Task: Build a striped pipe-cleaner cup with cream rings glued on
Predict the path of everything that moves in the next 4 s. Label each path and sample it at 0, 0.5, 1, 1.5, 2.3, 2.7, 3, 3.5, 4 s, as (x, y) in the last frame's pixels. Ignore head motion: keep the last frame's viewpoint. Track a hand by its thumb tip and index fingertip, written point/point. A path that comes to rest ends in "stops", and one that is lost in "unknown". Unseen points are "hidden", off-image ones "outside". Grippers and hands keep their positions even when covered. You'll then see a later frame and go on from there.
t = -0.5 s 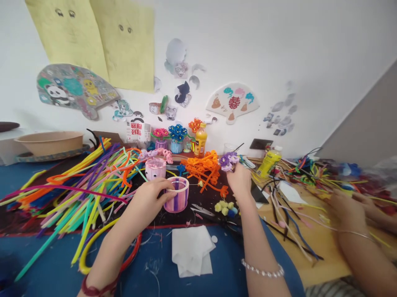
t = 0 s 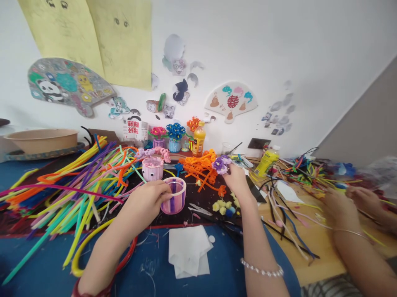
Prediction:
bunch of purple pipe-cleaner flowers: (221, 165) (222, 162) (240, 196) (220, 236) (221, 229) (221, 231) (219, 234) stops
left hand: (170, 193)/(171, 201) (164, 192)/(171, 197) (162, 193)/(172, 198) (159, 194)/(171, 197) (167, 190)/(167, 197) (168, 193)/(167, 199) (163, 194)/(165, 204) (161, 192)/(166, 198) (162, 191)/(168, 193)
right hand: (224, 172)/(221, 169) (225, 169)/(222, 166) (241, 203)/(234, 198) (232, 241)/(215, 226) (235, 236)/(219, 213) (242, 244)/(224, 211) (230, 204)/(221, 183) (173, 198)/(174, 200) (174, 204)/(180, 206)

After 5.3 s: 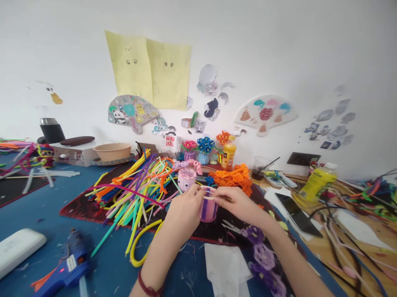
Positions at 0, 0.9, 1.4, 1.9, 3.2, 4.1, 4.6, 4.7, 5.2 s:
left hand: (196, 202)/(206, 196) (198, 205)/(207, 204) (199, 210)/(206, 208) (198, 212)/(206, 212) (199, 204)/(206, 202) (136, 186)/(132, 181) (134, 190)/(131, 184) (135, 189)/(131, 183) (132, 174)/(127, 170)
right hand: (211, 198)/(210, 204) (210, 202)/(214, 212) (209, 207)/(212, 214) (209, 211)/(211, 215) (212, 212)/(214, 217) (213, 212)/(216, 217) (213, 212)/(216, 218) (213, 212)/(216, 218) (215, 212)/(220, 219)

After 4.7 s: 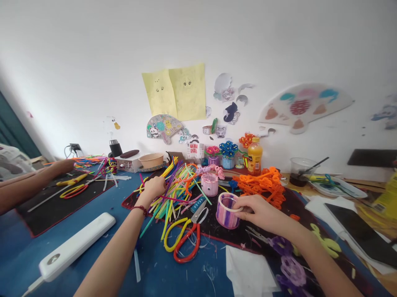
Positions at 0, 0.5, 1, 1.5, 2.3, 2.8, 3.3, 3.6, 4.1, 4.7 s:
pink pipe cleaner: hidden hidden (162, 159) (159, 147) (236, 217) (232, 233) (233, 229) (240, 227) stops
left hand: (167, 189)/(164, 184) (164, 177)/(160, 174) (162, 161)/(160, 165) (158, 162)/(158, 164) (239, 208)/(235, 216) (177, 177)/(175, 174) (176, 176)/(175, 170) (173, 168)/(173, 167) (174, 174)/(172, 170) (176, 176)/(179, 171)
right hand: (233, 214)/(236, 221) (235, 214)/(240, 222) (234, 213)/(241, 221) (232, 214)/(238, 222) (234, 196)/(241, 210) (234, 201)/(239, 213) (226, 203)/(237, 215) (231, 203)/(240, 216) (231, 199)/(238, 213) (230, 200)/(236, 214)

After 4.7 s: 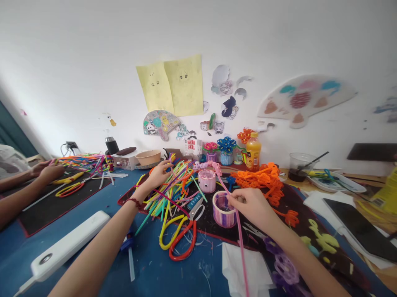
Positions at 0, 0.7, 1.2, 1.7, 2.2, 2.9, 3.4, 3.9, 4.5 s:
pink pipe cleaner: (238, 223) (238, 223) (238, 222) (238, 217) (236, 211) (236, 214) (237, 219) (236, 221) (252, 226)
pale pink pipe cleaner: (176, 175) (167, 163) (164, 152) (209, 196) (203, 216) (195, 205) (190, 199) hidden hidden
left hand: (173, 173)/(176, 167) (160, 154)/(158, 143) (161, 153)/(156, 140) (208, 179)/(215, 174) (214, 194)/(220, 192) (194, 187)/(199, 176) (173, 188)/(174, 172) (180, 191)/(180, 180) (183, 182)/(184, 176)

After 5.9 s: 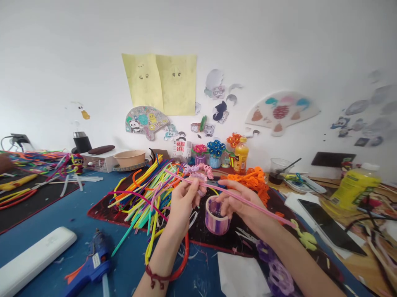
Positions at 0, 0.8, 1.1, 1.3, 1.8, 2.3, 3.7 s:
pink pipe cleaner: (231, 194) (222, 209) (228, 195) (228, 197) (231, 188) (231, 190) (215, 183)
left hand: (202, 179)/(203, 189) (219, 191)/(218, 212) (228, 197)/(219, 220) unknown
right hand: (228, 200)/(219, 186) (229, 192)/(227, 203) (226, 190)/(222, 195) (238, 183)/(224, 189) (241, 184)/(225, 191) (238, 179)/(227, 188) (232, 193)/(227, 183)

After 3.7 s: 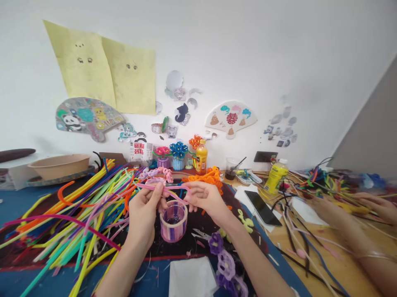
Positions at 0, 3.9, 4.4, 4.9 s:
pink pipe cleaner: (169, 191) hidden hidden (143, 182)

